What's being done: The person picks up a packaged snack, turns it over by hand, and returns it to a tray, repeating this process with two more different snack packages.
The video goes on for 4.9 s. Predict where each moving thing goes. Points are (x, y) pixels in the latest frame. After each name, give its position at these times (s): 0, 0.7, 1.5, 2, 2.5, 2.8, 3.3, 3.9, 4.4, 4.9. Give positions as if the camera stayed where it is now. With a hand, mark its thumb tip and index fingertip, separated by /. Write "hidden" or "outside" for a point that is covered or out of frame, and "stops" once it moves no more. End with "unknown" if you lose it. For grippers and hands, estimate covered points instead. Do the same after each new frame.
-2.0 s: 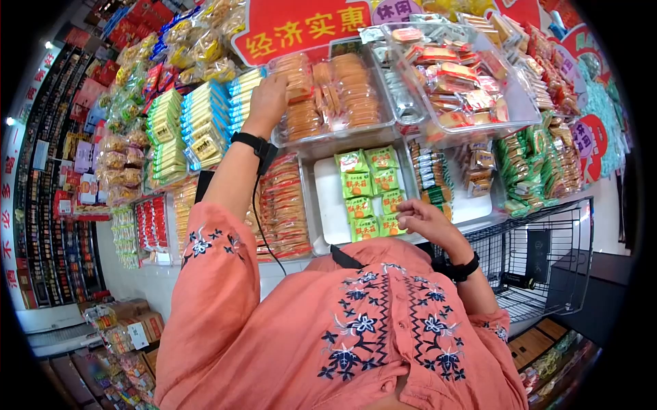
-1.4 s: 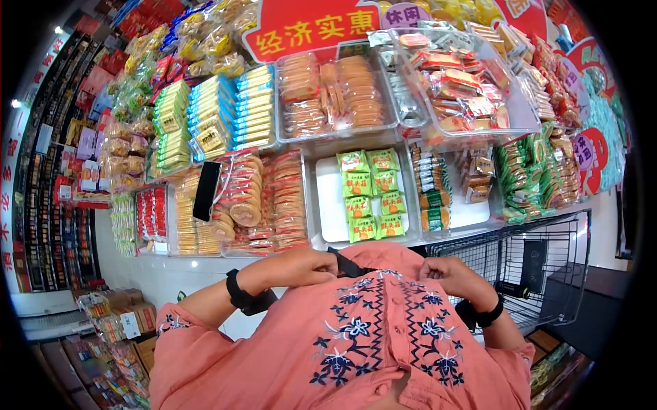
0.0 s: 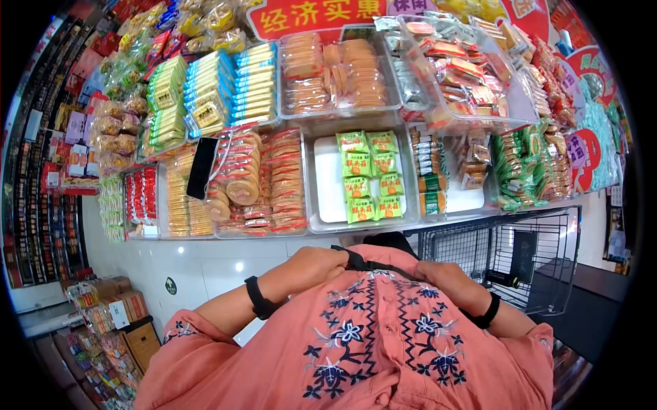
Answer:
red and yellow wrapped biscuit packet: (496, 64) (496, 64) (496, 64) (496, 64) (496, 64) (500, 67) (497, 69) (510, 48) (389, 110) (353, 119)
left hand: (349, 271)/(342, 268) (337, 260)/(341, 258) (361, 224)/(361, 221) (337, 127)/(344, 123) (352, 134)/(356, 131) (358, 148)/(361, 144) (350, 155)/(352, 153) (351, 139)/(357, 136) (381, 128)/(377, 109) (327, 118)/(340, 115)
right hand: (421, 286)/(418, 276) (404, 259)/(398, 255) (418, 239)/(413, 238) (531, 99)/(525, 94) (514, 75)/(516, 77) (508, 79)/(514, 81) (503, 83)/(506, 83) (535, 65)/(531, 69) (406, 131)/(407, 128) (391, 120)/(388, 113)

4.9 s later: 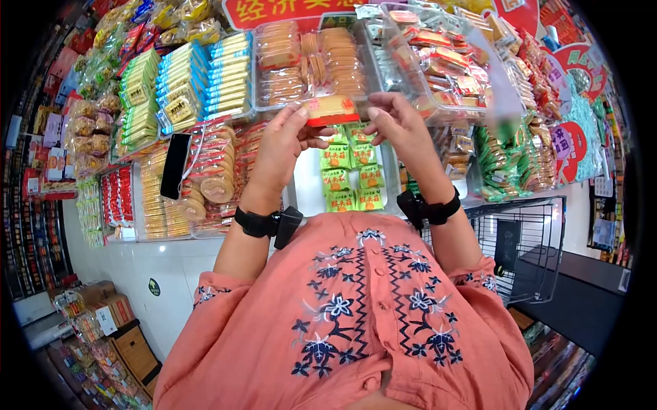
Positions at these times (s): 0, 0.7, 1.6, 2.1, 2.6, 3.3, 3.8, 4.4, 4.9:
red and yellow wrapped biscuit packet: (332, 110) (331, 114) (335, 120) (337, 127) (337, 148) stops
left hand: (304, 109)/(317, 105) (300, 107)/(321, 108) (307, 116)/(316, 116) (316, 124)/(320, 126) (325, 143)/(324, 144) (332, 154)/(326, 150) (336, 199)/(327, 203) (338, 201)/(329, 205) (341, 195)/(339, 198)
right hand: (373, 110)/(370, 102) (358, 115)/(351, 110) (363, 117)/(353, 112) (361, 126)/(357, 120) (376, 144)/(371, 142) (409, 151)/(404, 150) (394, 219)/(398, 219) (398, 209)/(403, 210) (415, 196)/(416, 197)

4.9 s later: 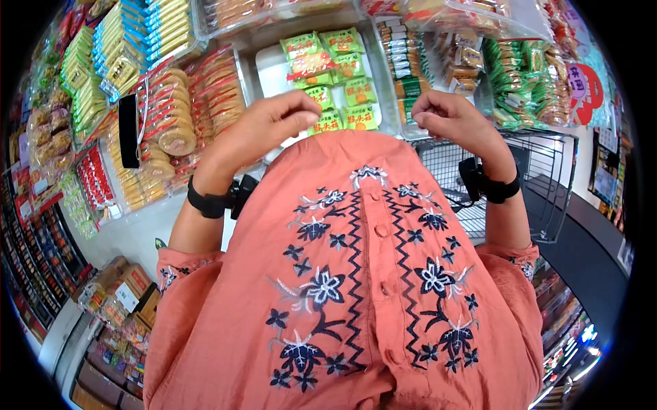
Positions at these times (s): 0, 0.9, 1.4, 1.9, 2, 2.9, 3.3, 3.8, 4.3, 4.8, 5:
red and yellow wrapped biscuit packet: hidden hidden (517, 10) outside outside (305, 15) (292, 19) (301, 27) (307, 59) stops
left hand: (315, 124)/(314, 128) (311, 72)/(314, 72) (308, 74)/(309, 76) (305, 31)/(315, 31) (297, 12)/(315, 17) (268, 19)/(293, 15) (249, 20)/(284, 15) (273, 31)/(271, 28) (288, 64)/(284, 59) stops
right hand: (418, 119)/(419, 121) (504, 2)/(516, 5) (520, 4)/(526, 3) unknown

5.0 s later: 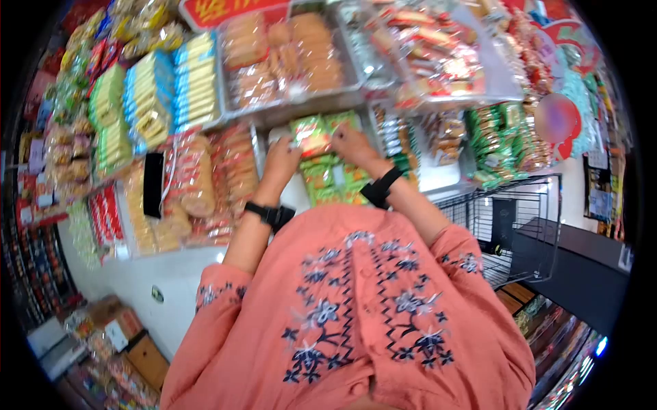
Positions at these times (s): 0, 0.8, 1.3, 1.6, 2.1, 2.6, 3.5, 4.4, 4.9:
red and yellow wrapped biscuit packet: (440, 39) (440, 39) (440, 39) (437, 37) (438, 36) (472, 53) (339, 133) (325, 135) (320, 134)
left hand: (299, 147)/(290, 137) (293, 133)/(291, 124) (293, 139)/(290, 129) (299, 137)/(296, 130) (296, 140)/(294, 134) (303, 126)/(305, 120) (319, 135)/(317, 118) (296, 135)/(301, 126) (291, 133)/(296, 128)
right hand: (333, 141)/(335, 142) (484, 46)/(480, 45) (453, 53)/(446, 32) (450, 56)/(453, 43) (450, 45)/(455, 37) (506, 58)/(466, 51) (370, 131)/(359, 125) (355, 127)/(349, 122) (350, 128)/(343, 123)

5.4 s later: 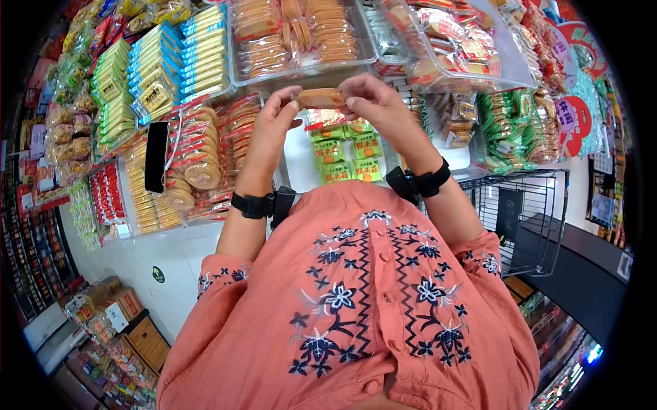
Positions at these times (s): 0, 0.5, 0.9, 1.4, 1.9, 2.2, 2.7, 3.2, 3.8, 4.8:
red and yellow wrapped biscuit packet: (326, 123) (326, 123) (326, 123) (326, 123) (326, 117) (322, 110) (284, 57) (261, 35) stops
red and yellow wrapped biscuit packet: (325, 117) (325, 117) (325, 117) (325, 117) (326, 111) (320, 105) (284, 50) (261, 29) stops
red and yellow wrapped biscuit packet: (321, 98) (322, 99) (327, 112) (326, 113) (326, 105) (319, 99) (283, 44) (259, 24) stops
left hand: (295, 102)/(300, 90) (298, 105)/(301, 91) (311, 111)/(305, 109) (311, 114)/(295, 110) (318, 123)/(304, 103) (310, 121)/(304, 90) (271, 68)/(268, 40) (252, 45)/(246, 22) (251, 45)/(242, 25) (251, 42)/(243, 31)
right hand: (350, 99)/(342, 93) (351, 101)/(346, 93) (347, 109)/(346, 112) (341, 112)/(347, 116) (338, 118)/(341, 101) (337, 117)/(337, 92) (299, 62)/(298, 34) (274, 39)/(275, 20) (269, 39)/(274, 20) (277, 36)/(278, 26)

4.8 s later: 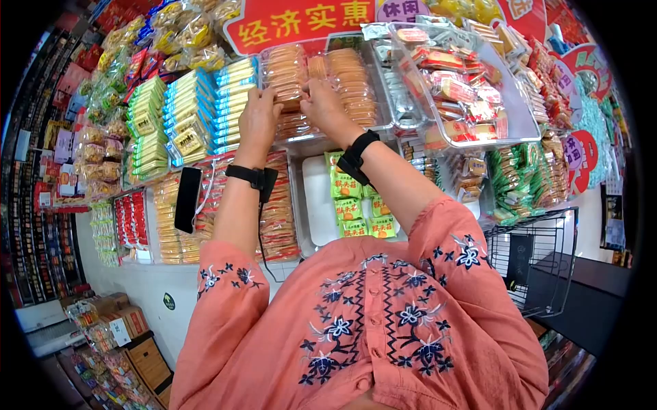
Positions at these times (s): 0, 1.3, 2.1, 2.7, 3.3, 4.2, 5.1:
red and yellow wrapped biscuit packet: hidden hidden (470, 105) (500, 77) (403, 143) (378, 168) (349, 154)
left hand: (281, 105)/(274, 93) (306, 138)/(301, 132) (332, 161)/(329, 153) (344, 157)/(342, 152) (353, 155)/(366, 152) (357, 167)/(359, 164) (318, 150)/(323, 147)
right hand: (304, 100)/(305, 90) (377, 132)/(374, 119) (473, 115)/(463, 100) (522, 70)/(514, 72) (438, 121)/(426, 126) (391, 136)/(386, 137) (373, 148)/(363, 146)

